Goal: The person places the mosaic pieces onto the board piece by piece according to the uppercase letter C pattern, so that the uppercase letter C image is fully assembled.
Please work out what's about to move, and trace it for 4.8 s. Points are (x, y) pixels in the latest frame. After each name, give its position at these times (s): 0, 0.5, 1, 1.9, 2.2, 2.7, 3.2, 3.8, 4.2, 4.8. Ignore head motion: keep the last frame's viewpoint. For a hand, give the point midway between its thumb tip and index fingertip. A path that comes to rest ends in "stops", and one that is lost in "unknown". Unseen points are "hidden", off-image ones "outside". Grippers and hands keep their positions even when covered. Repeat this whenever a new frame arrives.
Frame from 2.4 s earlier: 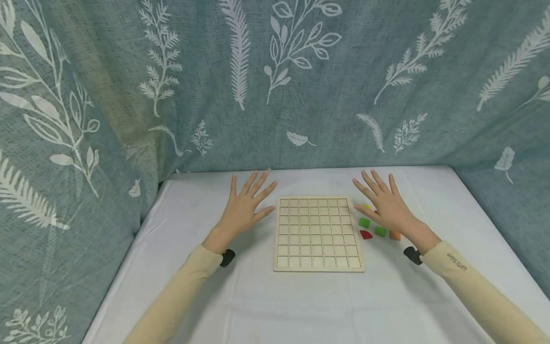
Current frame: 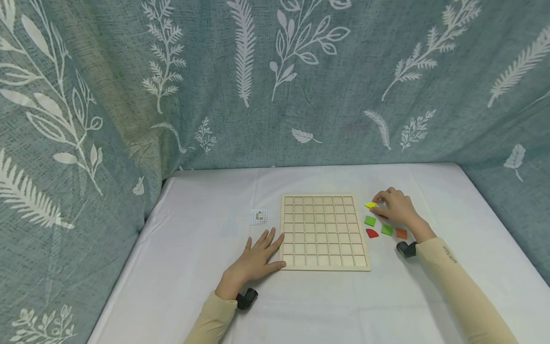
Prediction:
yellow quarter-circle tile: (371, 204) (356, 202) (341, 202) (322, 205) (317, 206) (311, 207) stops
right hand: (359, 204) (345, 202) (329, 202) (311, 205) (306, 206) (300, 206) (299, 207) (301, 206) (306, 206) (322, 206)

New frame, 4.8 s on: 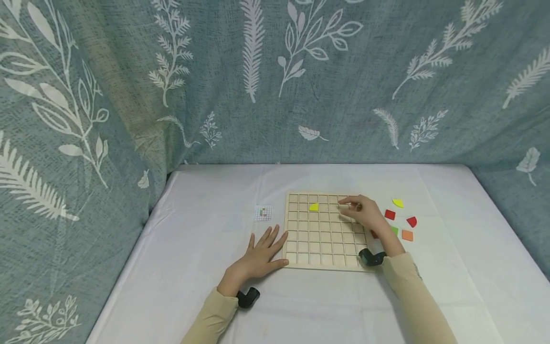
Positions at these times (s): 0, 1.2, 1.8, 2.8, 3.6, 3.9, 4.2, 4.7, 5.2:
red square tile: (390, 214) (390, 214) (390, 214) (383, 213) (365, 208) (354, 210) (344, 210) (331, 208) (324, 208)
right hand: (327, 206) (366, 208) (380, 213) (374, 212) (354, 209) (344, 210) (335, 209) (322, 206) (316, 207)

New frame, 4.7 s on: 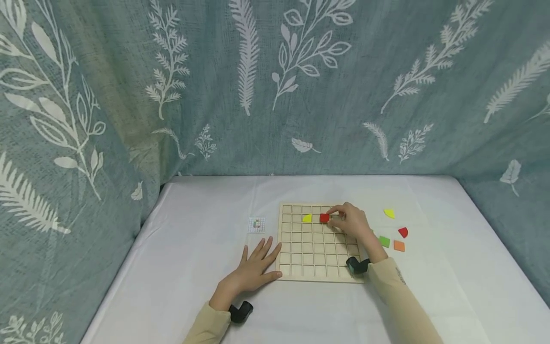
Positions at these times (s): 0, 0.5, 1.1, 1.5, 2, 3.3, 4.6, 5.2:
yellow quarter-circle tile: (389, 213) (389, 213) (389, 213) (389, 213) (389, 213) (389, 213) (383, 212) (370, 212)
right hand: (315, 216) (310, 217) (307, 217) (310, 217) (320, 215) (367, 214) (373, 212) (359, 212)

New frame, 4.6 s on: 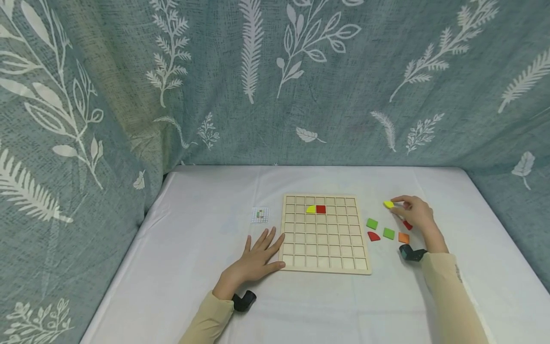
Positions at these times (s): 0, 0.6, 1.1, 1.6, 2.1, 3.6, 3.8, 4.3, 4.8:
yellow quarter-circle tile: (389, 204) (376, 205) (361, 206) (346, 205) (338, 211) (334, 214) (334, 215) (334, 214) (331, 211)
right hand: (378, 205) (364, 205) (349, 206) (335, 205) (326, 210) (325, 210) (325, 213) (324, 215) (322, 210)

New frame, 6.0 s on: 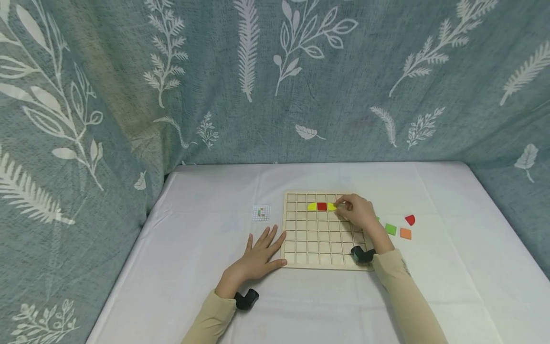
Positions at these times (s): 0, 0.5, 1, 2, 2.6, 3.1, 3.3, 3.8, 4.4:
green square tile: hidden hidden hidden (374, 220) (372, 218) (363, 216) (358, 216) (345, 216) (332, 214)
right hand: (322, 206) (331, 208) (343, 210) (363, 219) (362, 217) (353, 215) (347, 215) (334, 215) (321, 213)

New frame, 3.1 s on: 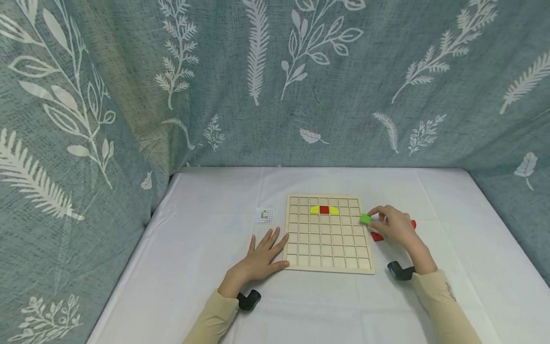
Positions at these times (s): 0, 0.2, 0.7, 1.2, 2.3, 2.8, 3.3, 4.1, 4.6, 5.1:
green square tile: (365, 219) (360, 219) (347, 219) (334, 217) (317, 217) stops
right hand: (355, 218) (350, 218) (336, 217) (324, 216) (307, 216) (305, 216) (306, 214) (320, 215) (332, 219) (345, 223)

